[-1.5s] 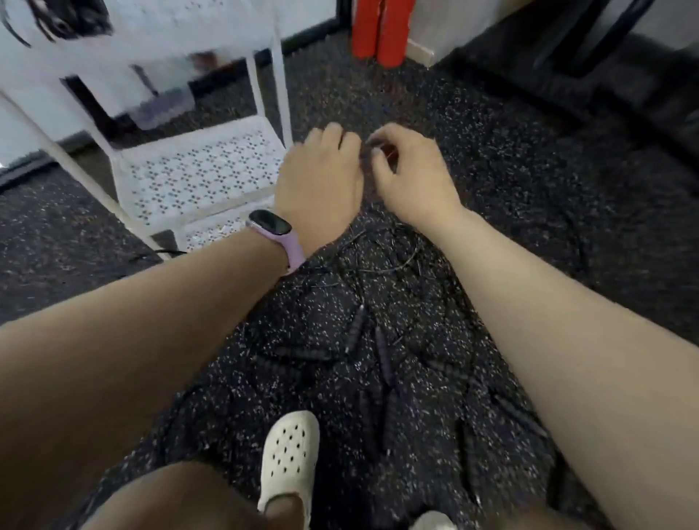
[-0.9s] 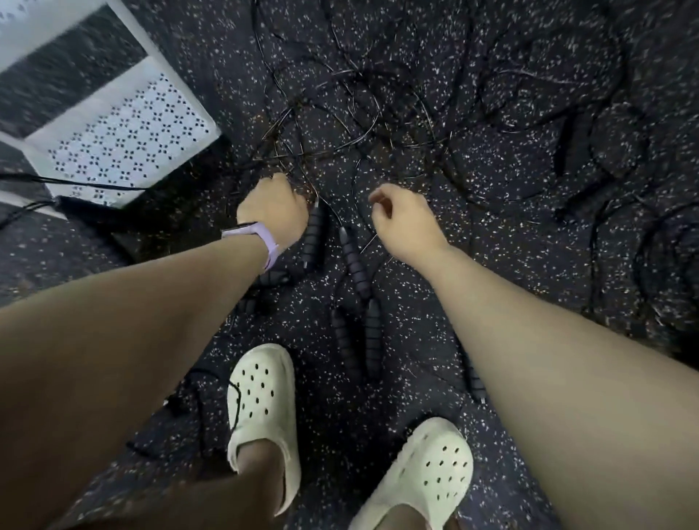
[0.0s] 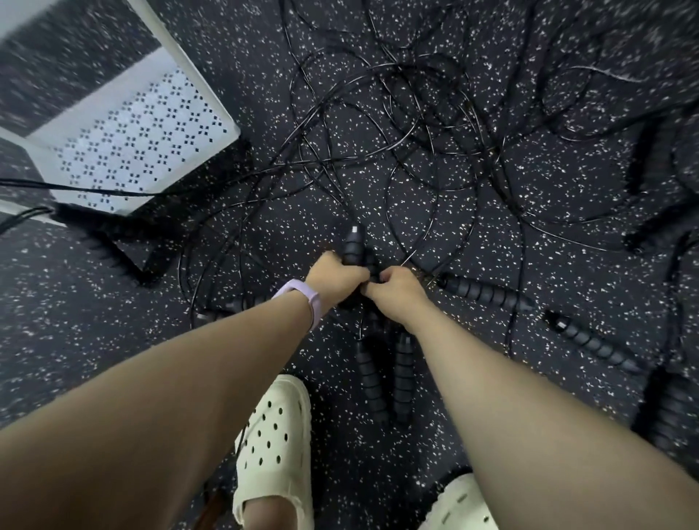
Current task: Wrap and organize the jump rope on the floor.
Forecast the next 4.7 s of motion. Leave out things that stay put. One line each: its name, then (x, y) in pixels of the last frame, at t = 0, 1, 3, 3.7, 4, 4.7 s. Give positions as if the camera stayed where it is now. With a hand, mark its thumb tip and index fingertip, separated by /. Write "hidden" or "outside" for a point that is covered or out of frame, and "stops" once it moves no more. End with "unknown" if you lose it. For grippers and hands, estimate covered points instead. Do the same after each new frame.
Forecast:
black jump rope with foam handles: (360, 268) (577, 330) hidden hidden hidden hidden

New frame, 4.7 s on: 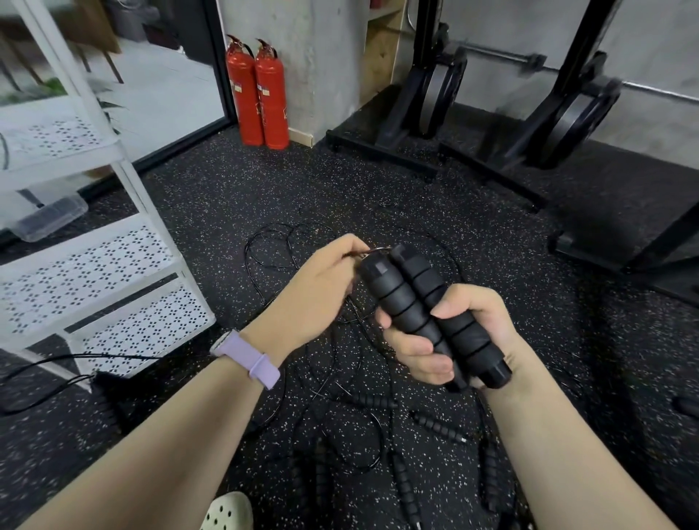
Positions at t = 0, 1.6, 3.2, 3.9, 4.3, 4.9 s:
black jump rope with foam handles: (430, 317) (375, 393) (430, 332) (443, 335) (419, 312) (407, 326)
left hand: (358, 265)/(371, 270) (406, 330)/(377, 339) (302, 277)/(316, 283) (370, 292)/(377, 307) (357, 248)/(381, 279) (359, 257)/(370, 302)
right hand: (421, 314)/(375, 321) (386, 416)/(385, 402) (404, 340)/(388, 343) (432, 337)/(389, 332) (412, 331)/(390, 295) (395, 335)/(366, 277)

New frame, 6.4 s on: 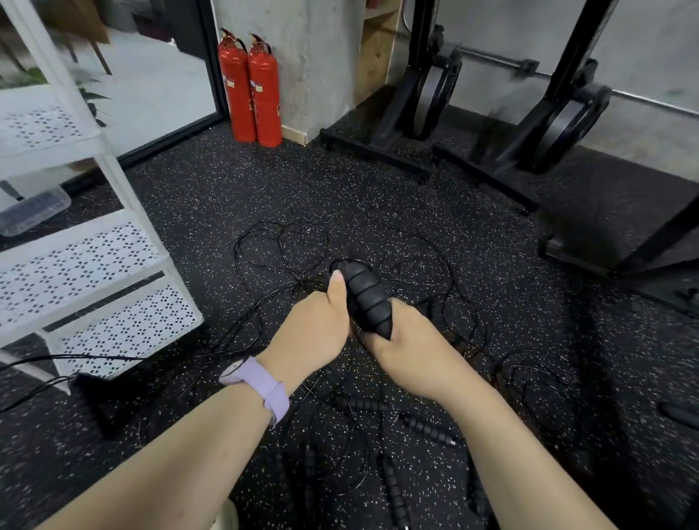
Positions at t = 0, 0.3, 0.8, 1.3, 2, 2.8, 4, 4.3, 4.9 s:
black jump rope with foam handles: (369, 302) (349, 310) (377, 287) (364, 309) (382, 282) (354, 359) (427, 264) (388, 347) (392, 282)
left hand: (331, 270)/(338, 306) (353, 281)/(343, 328) (367, 255)/(370, 296) (366, 272)/(347, 324) (367, 256)/(350, 310) (371, 303)/(344, 334) (358, 278)/(333, 314) (364, 277)/(345, 301) (347, 278)/(340, 303)
right hand: (366, 331)/(361, 332) (352, 357)/(364, 315) (381, 283)/(345, 318) (353, 325)/(384, 314) (384, 279)/(360, 309) (365, 348)/(390, 367) (464, 253)/(443, 283) (389, 294)/(413, 340) (426, 261)/(401, 289)

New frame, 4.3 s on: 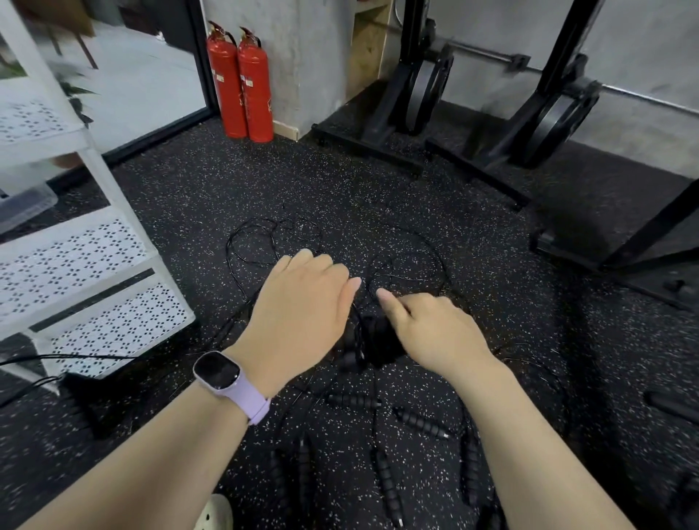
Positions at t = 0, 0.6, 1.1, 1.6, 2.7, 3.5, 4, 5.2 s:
black jump rope with foam handles: (377, 341) (380, 276) (409, 287) (339, 371) (374, 342) (406, 249) (370, 370) (362, 275)
left hand: (353, 271)/(334, 295) (335, 272)/(328, 297) (345, 272)/(297, 305) (338, 257)/(305, 288) (367, 288)/(317, 309) (353, 282)/(345, 297) (376, 368)/(336, 341) (356, 315)/(350, 330)
right hand: (378, 288)/(402, 334) (413, 254)/(388, 282) (440, 264)/(443, 301) (366, 314)/(375, 347) (385, 304)/(397, 333) (449, 249)/(402, 262) (380, 325)/(394, 353) (398, 263)/(385, 293)

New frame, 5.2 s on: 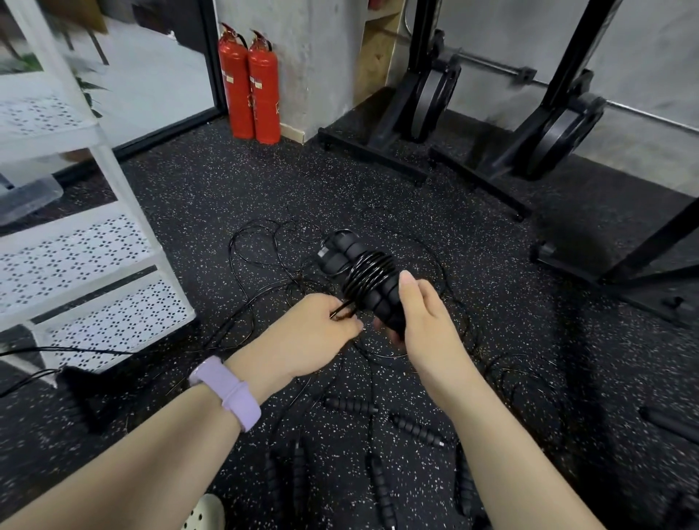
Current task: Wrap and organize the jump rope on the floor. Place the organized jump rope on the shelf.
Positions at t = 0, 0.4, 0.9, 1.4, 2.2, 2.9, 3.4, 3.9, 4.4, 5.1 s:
black jump rope with foam handles: (367, 280) (365, 279) (375, 329) (374, 324) (398, 312) (388, 315) (388, 318) (399, 307) (418, 274) (239, 230)
left hand: (360, 320)/(352, 334) (359, 314)/(340, 280) (378, 353)/(403, 289) (386, 322)/(387, 310) (376, 295)/(410, 264) (383, 323)/(394, 289) (373, 324)/(380, 299) (385, 317)/(391, 292) (355, 264)/(369, 280) (237, 228)/(250, 239)
right hand: (403, 270)/(389, 299) (386, 282)/(365, 288) (371, 315)/(351, 329) (382, 307)/(355, 308) (400, 284)/(366, 310) (385, 291)/(367, 302) (371, 297)/(367, 303) (383, 303)/(392, 286) (401, 279)/(435, 245) (236, 248)/(263, 203)

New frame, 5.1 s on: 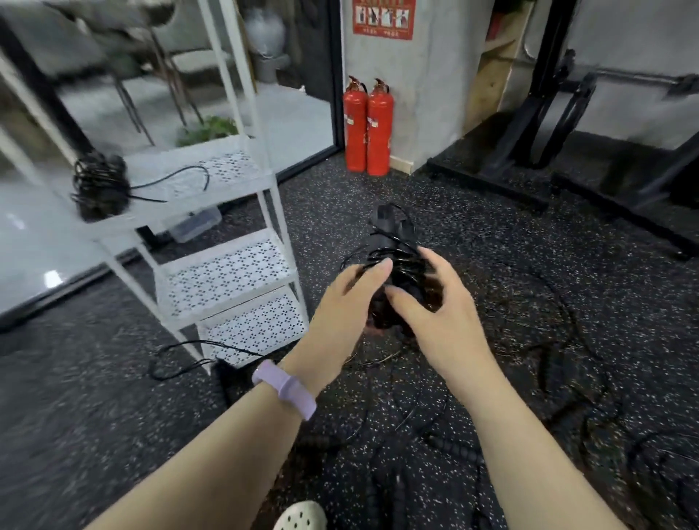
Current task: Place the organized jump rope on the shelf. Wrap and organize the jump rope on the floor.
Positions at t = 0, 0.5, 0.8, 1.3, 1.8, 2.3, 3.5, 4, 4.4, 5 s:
black jump rope with foam handles: (395, 267) (248, 259) (197, 225) (209, 132) (231, 159) stops
black jump rope with foam handles: (387, 499) (387, 499) (387, 499) (387, 499) (387, 499) (387, 499) (387, 499) (395, 513) (436, 442) (511, 336)
left hand: (387, 263)/(394, 273) (255, 262)/(252, 262) (206, 221)/(211, 233) (216, 116)/(209, 139) (234, 149)/(223, 164) (303, 216)/(297, 211) (366, 474)/(408, 475) (375, 492)/(395, 484) (414, 430)/(436, 400) (463, 274)/(476, 271)
right hand: (388, 282)/(411, 241) (252, 274)/(269, 234) (206, 261)/(236, 209) (235, 252)/(225, 210) (278, 226)/(277, 192) (340, 246)/(331, 225) (421, 485)/(417, 477) (399, 517)/(404, 501) (425, 444)/(408, 447) (507, 343)/(465, 331)

